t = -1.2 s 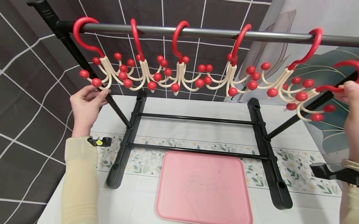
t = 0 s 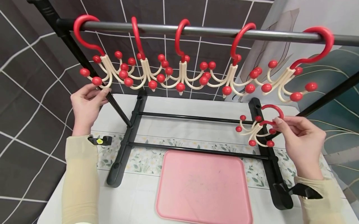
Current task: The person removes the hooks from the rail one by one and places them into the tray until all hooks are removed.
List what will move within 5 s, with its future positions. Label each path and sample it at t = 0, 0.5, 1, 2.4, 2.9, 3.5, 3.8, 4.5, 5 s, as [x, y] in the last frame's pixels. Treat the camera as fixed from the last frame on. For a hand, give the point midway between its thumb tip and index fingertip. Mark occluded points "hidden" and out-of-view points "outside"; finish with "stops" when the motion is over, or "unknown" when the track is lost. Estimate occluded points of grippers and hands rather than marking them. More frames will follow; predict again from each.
red and cream multi-prong hook: [259, 126] [242, 131] [222, 139] [192, 160] [183, 168] [176, 168] stops
left hand: [107, 86] [107, 87] [107, 87] [113, 96] stops
right hand: [282, 119] [263, 122] [238, 129] [203, 152] [190, 161] [184, 165] [184, 164] [191, 158] [215, 140]

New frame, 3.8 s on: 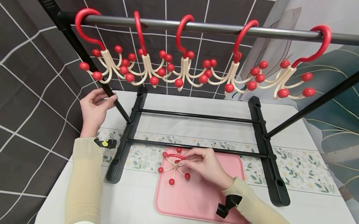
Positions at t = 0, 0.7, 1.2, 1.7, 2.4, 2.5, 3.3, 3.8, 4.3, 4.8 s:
red and cream multi-prong hook: [289, 72] [289, 72] [289, 72] [289, 72] [289, 72] [289, 72] [289, 72] [288, 73] [288, 72] [296, 69]
right hand: [184, 162] [191, 155] [215, 137] [247, 122] [298, 105] [307, 100] [331, 48] [327, 47] [328, 46] [342, 41]

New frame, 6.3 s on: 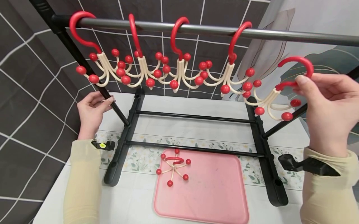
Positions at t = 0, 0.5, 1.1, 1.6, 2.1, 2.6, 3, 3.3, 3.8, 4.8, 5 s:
red and cream multi-prong hook: [274, 95] [259, 105] [242, 121] [231, 129] [217, 142] [211, 154] [204, 161] [200, 164] [198, 166] stops
right hand: [309, 75] [286, 89] [261, 110] [246, 122] [232, 136] [224, 147] [216, 155] [212, 159] [209, 163] [211, 167] [210, 167]

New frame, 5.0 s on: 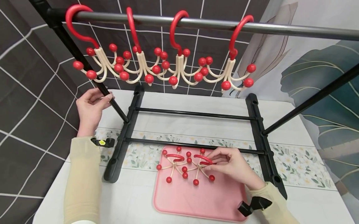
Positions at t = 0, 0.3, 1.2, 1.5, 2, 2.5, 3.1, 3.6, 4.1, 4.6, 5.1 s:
red and cream multi-prong hook: [231, 63] [231, 63] [231, 63] [231, 63] [231, 63] [229, 65] [235, 65] [236, 64] [240, 63] [250, 58] [261, 65]
right hand: [210, 165] [213, 157] [258, 104] [271, 79] [253, 52] [235, 40] [242, 39] [259, 38] [265, 37] [285, 31] [302, 41]

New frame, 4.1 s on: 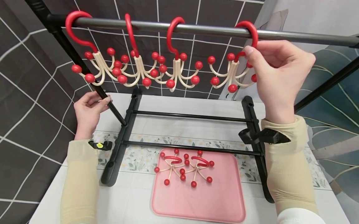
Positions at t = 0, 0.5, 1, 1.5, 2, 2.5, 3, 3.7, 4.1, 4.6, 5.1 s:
red and cream multi-prong hook: [234, 66] [244, 62] [254, 68] [254, 83] [252, 96] [246, 102] [238, 119] [234, 130] [235, 135] [233, 144] [228, 160]
right hand: [257, 42] [275, 37] [290, 46] [289, 66] [283, 82] [273, 90] [259, 109] [251, 125] [251, 128] [250, 137] [242, 155]

